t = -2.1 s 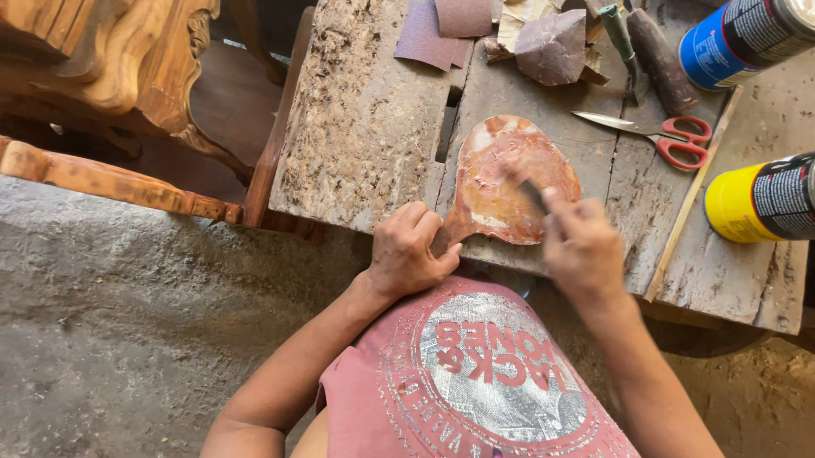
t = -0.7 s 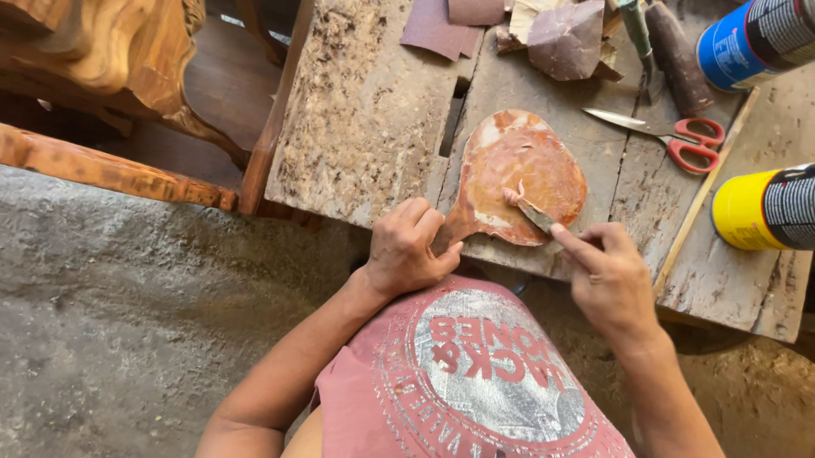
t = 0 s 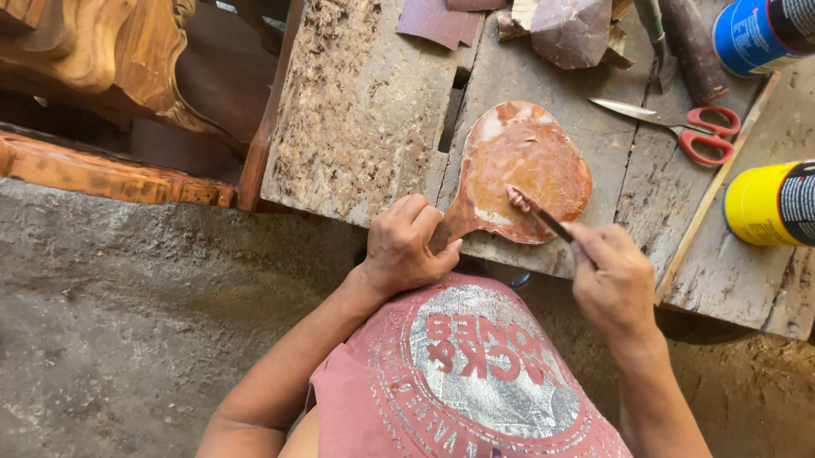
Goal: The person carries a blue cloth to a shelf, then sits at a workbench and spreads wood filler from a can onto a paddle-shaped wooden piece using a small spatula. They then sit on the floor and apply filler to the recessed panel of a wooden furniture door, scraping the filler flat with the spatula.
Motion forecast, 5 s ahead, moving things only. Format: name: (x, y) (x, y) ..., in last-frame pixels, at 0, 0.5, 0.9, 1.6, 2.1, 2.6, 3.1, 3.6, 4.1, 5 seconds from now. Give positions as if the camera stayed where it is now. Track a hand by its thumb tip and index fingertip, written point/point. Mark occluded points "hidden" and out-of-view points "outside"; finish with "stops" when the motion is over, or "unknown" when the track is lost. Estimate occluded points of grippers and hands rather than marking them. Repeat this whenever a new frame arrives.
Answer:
wooden paddle with pink filler: (521, 174) (520, 174) (522, 174) (518, 172) (521, 172) (523, 173) (522, 171) (520, 172) (519, 155) (518, 144)
knife-like metal spatula: (550, 221) (562, 202) (570, 231) (560, 157) (576, 180) (546, 202) (604, 187) (577, 181) (597, 247) (531, 225)
left hand: (454, 242)/(433, 229) (455, 242)/(433, 227) (454, 239)/(432, 228) (455, 238)/(434, 224) (454, 240)/(432, 227) (455, 242)/(436, 226) (456, 240)/(436, 224) (459, 247)/(437, 216) (490, 235)/(454, 231) (502, 221)/(487, 213)
right hand: (580, 241)/(573, 223) (596, 230)/(588, 213) (597, 256)/(587, 234) (582, 178)/(577, 156) (599, 196)/(596, 177) (575, 236)/(565, 211) (617, 214)/(631, 178) (605, 225)/(590, 190) (611, 282)/(618, 254) (559, 270)/(559, 236)

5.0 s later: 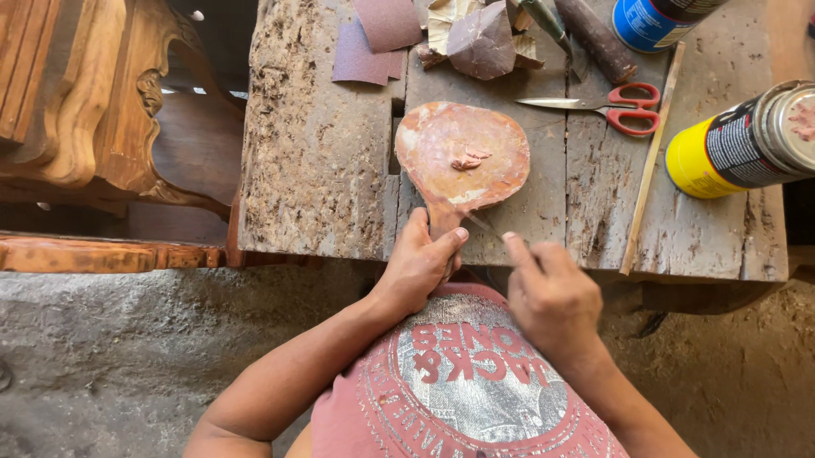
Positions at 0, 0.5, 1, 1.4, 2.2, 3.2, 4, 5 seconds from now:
wooden paddle with pink filler: (460, 158) (460, 159) (476, 173) (477, 190) (484, 189) (471, 186) stops
knife-like metal spatula: (488, 228) (514, 211) (525, 221) (534, 228) (540, 197) (560, 255) (558, 258) (552, 191)
left hand: (462, 230)/(449, 226) (465, 232)/(447, 226) (472, 255)/(459, 242) (474, 275)/(463, 253) (475, 277)/(469, 253) (457, 266)/(439, 262) (458, 265)/(442, 257) (449, 259)/(432, 245)
right hand: (525, 265)/(514, 233) (544, 249)/(533, 225) (562, 243)/(559, 218) (533, 265)/(542, 244) (543, 231)/(545, 237) (571, 278)/(577, 253) (563, 271)/(569, 251) (583, 217)/(577, 197)

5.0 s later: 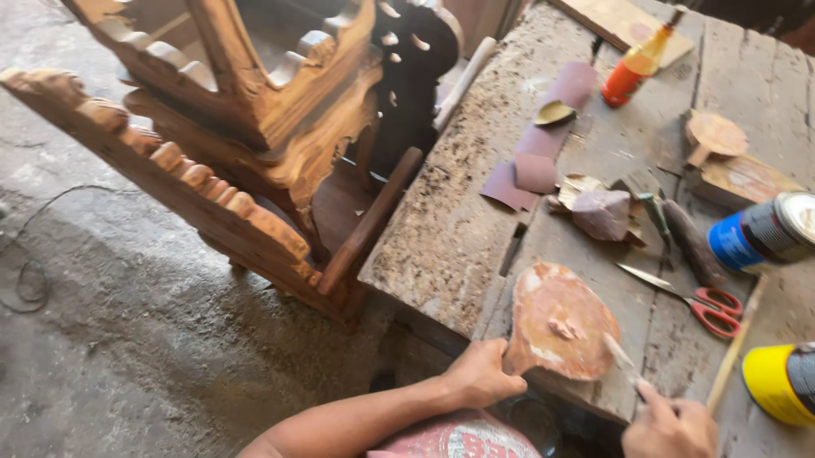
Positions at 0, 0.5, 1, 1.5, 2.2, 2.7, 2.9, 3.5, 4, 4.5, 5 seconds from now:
wooden paddle with pink filler: (560, 324) (449, 299) (290, 442) outside outside outside outside outside outside outside outside
knife-like metal spatula: (625, 365) (560, 367) (437, 340) (314, 427) outside outside outside outside outside outside outside
left hand: (522, 382)/(506, 363) (413, 373)/(408, 360) outside outside outside outside outside outside outside outside outside
right hand: (652, 403)/(649, 381) (579, 399)/(578, 384) (451, 343)/(448, 334) (304, 418)/(299, 410) outside outside outside outside outside outside outside

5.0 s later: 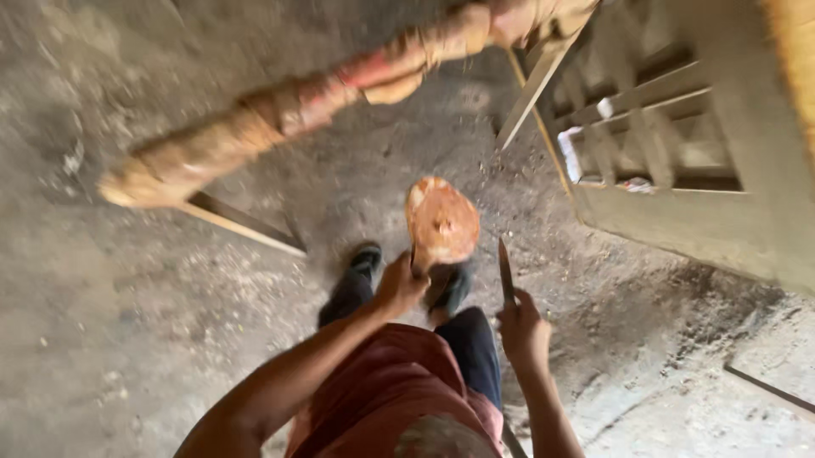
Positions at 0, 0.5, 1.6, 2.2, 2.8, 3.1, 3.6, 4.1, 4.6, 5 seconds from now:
wooden paddle with pink filler: (442, 224) (441, 297) (487, 168) (494, 171) (479, 119) (482, 103) (479, 102) (458, 156) (487, 164) (487, 150)
knife-like metal spatula: (506, 275) (501, 271) (530, 116) (537, 138) (522, 106) (519, 95) (523, 123) (529, 153) (533, 180) (531, 162)
left hand: (424, 275)/(419, 261) (450, 341)/(437, 341) (471, 194)/(464, 193) (475, 196)/(469, 194) (467, 150)/(462, 150) (472, 134)/(465, 136) (468, 133)/(461, 134) (448, 186)/(440, 183) (467, 195)/(464, 188) (469, 186)/(463, 182)
right hand: (508, 304)/(511, 291) (513, 288)/(513, 284) (531, 129)/(535, 128) (539, 151)/(542, 141) (523, 119)/(525, 109) (521, 102)/(522, 94) (511, 72)/(508, 72) (530, 166)/(530, 161) (542, 195)/(541, 189) (541, 173)/(541, 165)

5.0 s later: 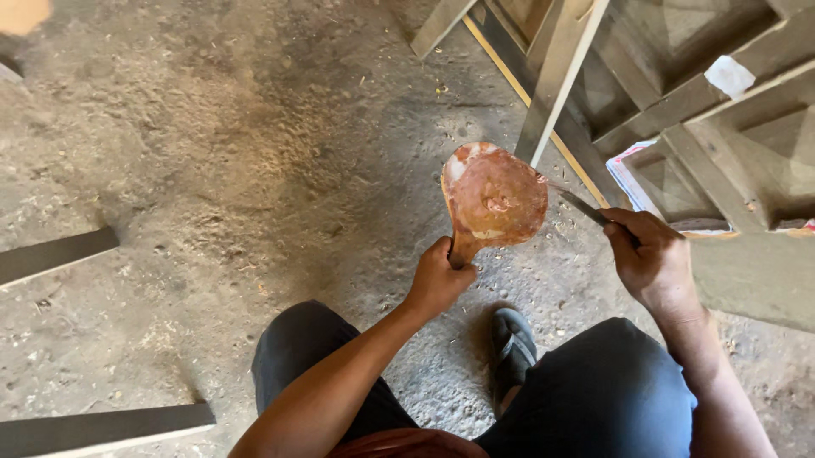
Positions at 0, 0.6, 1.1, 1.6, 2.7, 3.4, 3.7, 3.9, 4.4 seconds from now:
wooden paddle with pink filler: (493, 198) (480, 193) (482, 203) (499, 243) (514, 234) (518, 186) (520, 197) (520, 198) (522, 186)
knife-like metal spatula: (585, 207) (550, 220) (610, 232) (613, 234) (649, 278) (616, 197) (582, 214) (574, 211) (591, 211)
left hand: (473, 267)/(461, 259) (462, 263)/(449, 259) (464, 266)/(455, 256) (470, 291)/(462, 276) (479, 283)/(472, 272) (489, 253)/(477, 247) (489, 269)/(480, 259) (487, 269)/(480, 262) (493, 258)/(480, 252)
right hand: (610, 225)/(607, 209) (560, 233)/(550, 216) (622, 251)/(620, 242) (621, 257)/(616, 232) (664, 302)/(658, 284) (636, 224)/(635, 206) (606, 237)/(607, 229) (602, 235)/(601, 229) (616, 236)/(618, 227)

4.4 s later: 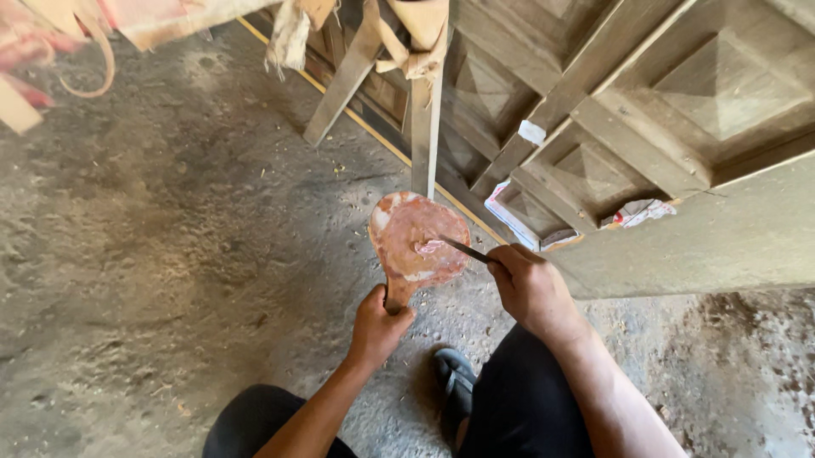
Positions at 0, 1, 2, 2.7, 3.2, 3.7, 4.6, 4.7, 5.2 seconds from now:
wooden paddle with pink filler: (418, 242) (448, 261) (604, 179) (557, 99) (543, 90) (561, 94) (561, 98) stops
knife-like metal spatula: (469, 251) (484, 289) (736, 241) (748, 82) outside outside outside outside outside
left hand: (410, 309)/(398, 306) (435, 343)/(423, 334) (560, 267)/(546, 259) (526, 207)/(512, 201) (517, 200)/(504, 192) (532, 198)/(516, 186) (534, 203)/(520, 194) (535, 203)/(520, 196) (534, 201)/(515, 187)
right hand: (491, 265)/(490, 259) (517, 311)/(500, 295) (773, 266)/(757, 248) (795, 128)/(781, 104) (753, 33)/outside outside outside outside (794, 7)/outside

